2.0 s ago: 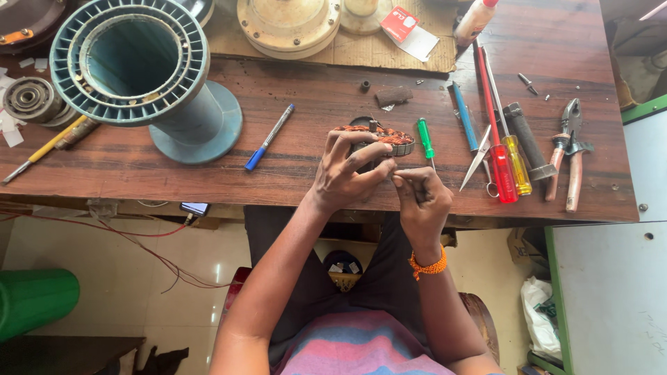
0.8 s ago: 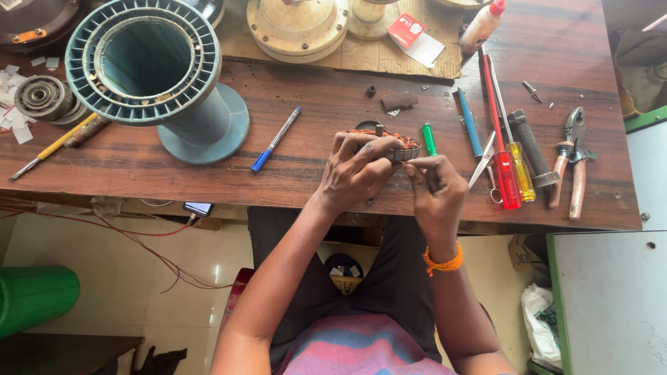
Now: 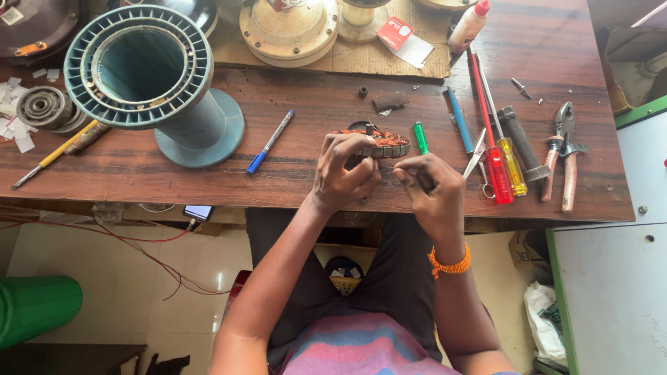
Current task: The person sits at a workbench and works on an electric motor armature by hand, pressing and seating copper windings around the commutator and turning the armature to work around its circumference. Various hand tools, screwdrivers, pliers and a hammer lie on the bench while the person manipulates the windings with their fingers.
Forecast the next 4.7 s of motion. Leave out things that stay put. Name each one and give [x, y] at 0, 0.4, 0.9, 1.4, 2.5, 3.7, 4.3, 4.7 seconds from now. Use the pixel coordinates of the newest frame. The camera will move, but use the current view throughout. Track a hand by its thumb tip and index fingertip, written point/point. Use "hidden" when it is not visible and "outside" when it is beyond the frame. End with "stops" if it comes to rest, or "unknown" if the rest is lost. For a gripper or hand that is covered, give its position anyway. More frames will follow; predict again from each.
left hand: [374, 162]/[365, 165] [377, 159]/[370, 158] [381, 161]/[372, 161] [389, 164]/[378, 159] [376, 160]/[367, 162] [372, 163]/[365, 163] [375, 161]/[367, 161] [380, 167]/[372, 168]
right hand: [396, 170]/[401, 168] [384, 135]/[386, 132] [391, 126]/[393, 124] [401, 167]/[405, 166] [382, 126]/[389, 124] [392, 163]/[397, 161] [381, 128]/[384, 125] [405, 146]/[409, 146]

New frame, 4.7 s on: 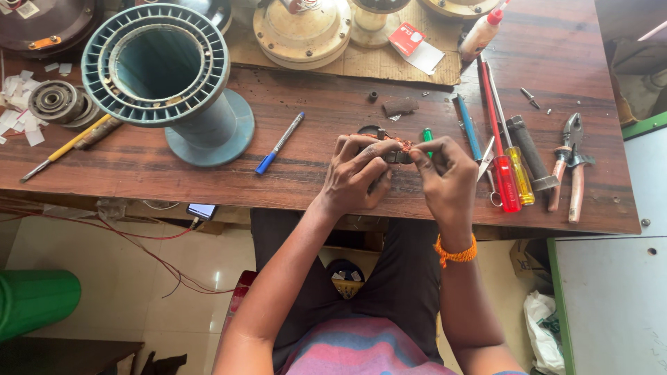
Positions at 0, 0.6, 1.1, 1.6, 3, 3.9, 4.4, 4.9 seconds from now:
left hand: [388, 172]/[380, 172] [393, 174]/[400, 172] [379, 163]/[371, 166] [390, 168]/[381, 167] [381, 170]/[371, 165] [394, 174]/[402, 168] [394, 168]/[393, 172] [384, 166]/[376, 170]
right hand: [414, 152]/[417, 151] [404, 178]/[408, 181] [397, 159]/[403, 156] [406, 133]/[409, 130] [388, 139]/[394, 136] [399, 175]/[404, 178] [398, 178]/[400, 178] [395, 188]/[396, 186]

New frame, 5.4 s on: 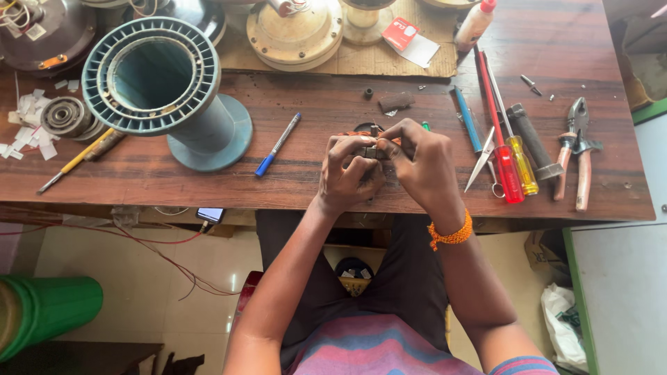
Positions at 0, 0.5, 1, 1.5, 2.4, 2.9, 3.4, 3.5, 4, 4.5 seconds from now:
left hand: [377, 162]/[371, 163] [377, 163]/[371, 165] [394, 167]/[384, 158] [387, 169]/[395, 165] [375, 166]/[368, 165] [375, 163]/[368, 164] [384, 169]/[396, 166] [386, 168]/[396, 164] [384, 165]/[380, 170] [372, 163]/[366, 162]
right hand: [382, 142]/[386, 137] [386, 136]/[390, 133] [405, 133]/[405, 129] [393, 170]/[397, 172] [385, 142]/[390, 140] [396, 132]/[398, 130] [394, 170]/[399, 171] [389, 174]/[395, 175] [398, 171]/[403, 170] [373, 144]/[382, 140]

